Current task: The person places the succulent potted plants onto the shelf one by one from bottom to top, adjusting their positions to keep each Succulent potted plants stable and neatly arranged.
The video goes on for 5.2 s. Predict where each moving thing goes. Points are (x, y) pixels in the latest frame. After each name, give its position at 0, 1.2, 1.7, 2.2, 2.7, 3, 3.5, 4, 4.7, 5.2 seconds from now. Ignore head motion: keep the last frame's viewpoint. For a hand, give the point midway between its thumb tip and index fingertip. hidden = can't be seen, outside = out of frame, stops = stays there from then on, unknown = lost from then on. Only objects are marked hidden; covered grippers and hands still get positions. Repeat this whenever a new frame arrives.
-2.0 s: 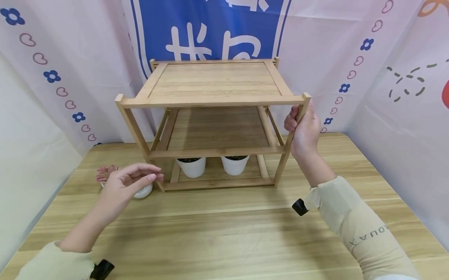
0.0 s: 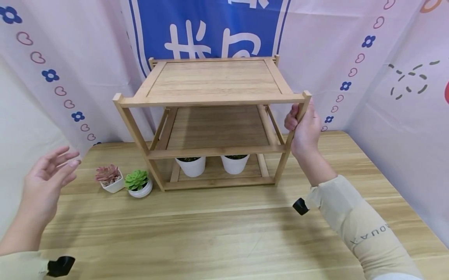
left hand: (69, 156) (79, 169) (87, 176) (91, 178) (93, 178) (94, 179) (101, 178) (104, 179) (105, 180) (101, 179)

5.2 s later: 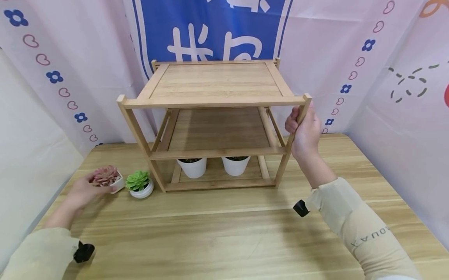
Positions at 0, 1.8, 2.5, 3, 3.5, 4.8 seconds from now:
pink succulent in square white pot: (109, 179) (93, 170) (95, 168) (100, 167) (107, 164) (121, 166)
left hand: (103, 180) (94, 172) (98, 169) (101, 166) (108, 162) (118, 168)

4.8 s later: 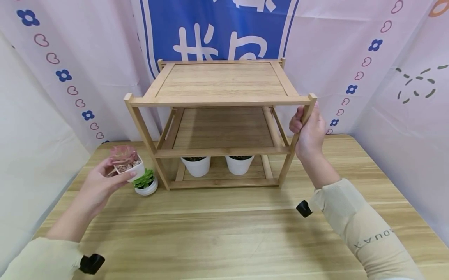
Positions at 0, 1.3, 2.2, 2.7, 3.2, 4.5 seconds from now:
pink succulent in square white pot: (127, 163) (151, 166) (181, 158) (194, 154) (203, 149) (231, 133)
left hand: (124, 165) (148, 168) (177, 159) (189, 157) (197, 150) (226, 136)

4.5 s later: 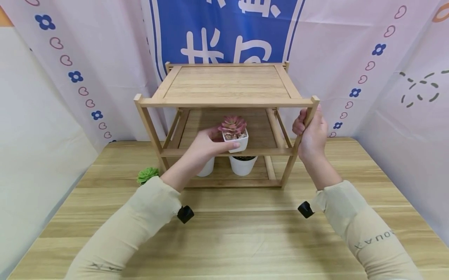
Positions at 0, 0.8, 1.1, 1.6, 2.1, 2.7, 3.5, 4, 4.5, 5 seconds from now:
pink succulent in square white pot: (235, 134) (242, 127) (246, 125) (252, 123) (259, 124) (262, 126) stops
left hand: (230, 137) (238, 128) (241, 125) (246, 123) (254, 125) (257, 127) (256, 127) (252, 122) (241, 116) (238, 116)

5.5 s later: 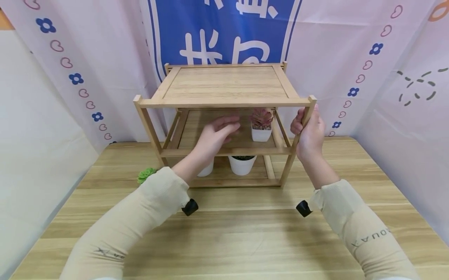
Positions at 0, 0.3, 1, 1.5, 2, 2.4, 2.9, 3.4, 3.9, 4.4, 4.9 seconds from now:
left hand: (232, 122) (230, 124) (227, 132) (224, 141) (216, 153) (209, 161) (199, 168) (183, 171) (169, 172) (155, 171) (138, 167)

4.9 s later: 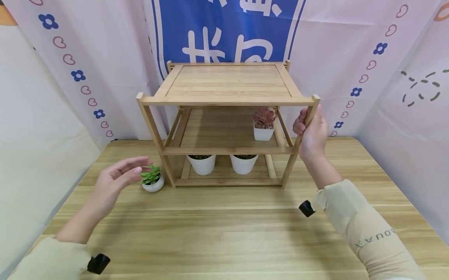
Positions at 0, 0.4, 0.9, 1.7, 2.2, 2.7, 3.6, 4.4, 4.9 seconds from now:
green succulent in round white pot: (152, 178) (152, 178) (152, 178) (152, 178) (152, 178) (152, 178) (150, 178) (145, 172) (142, 171)
left hand: (140, 164) (128, 162) (120, 162) (128, 176) (137, 182) (143, 183) (146, 182) (145, 177) (138, 175)

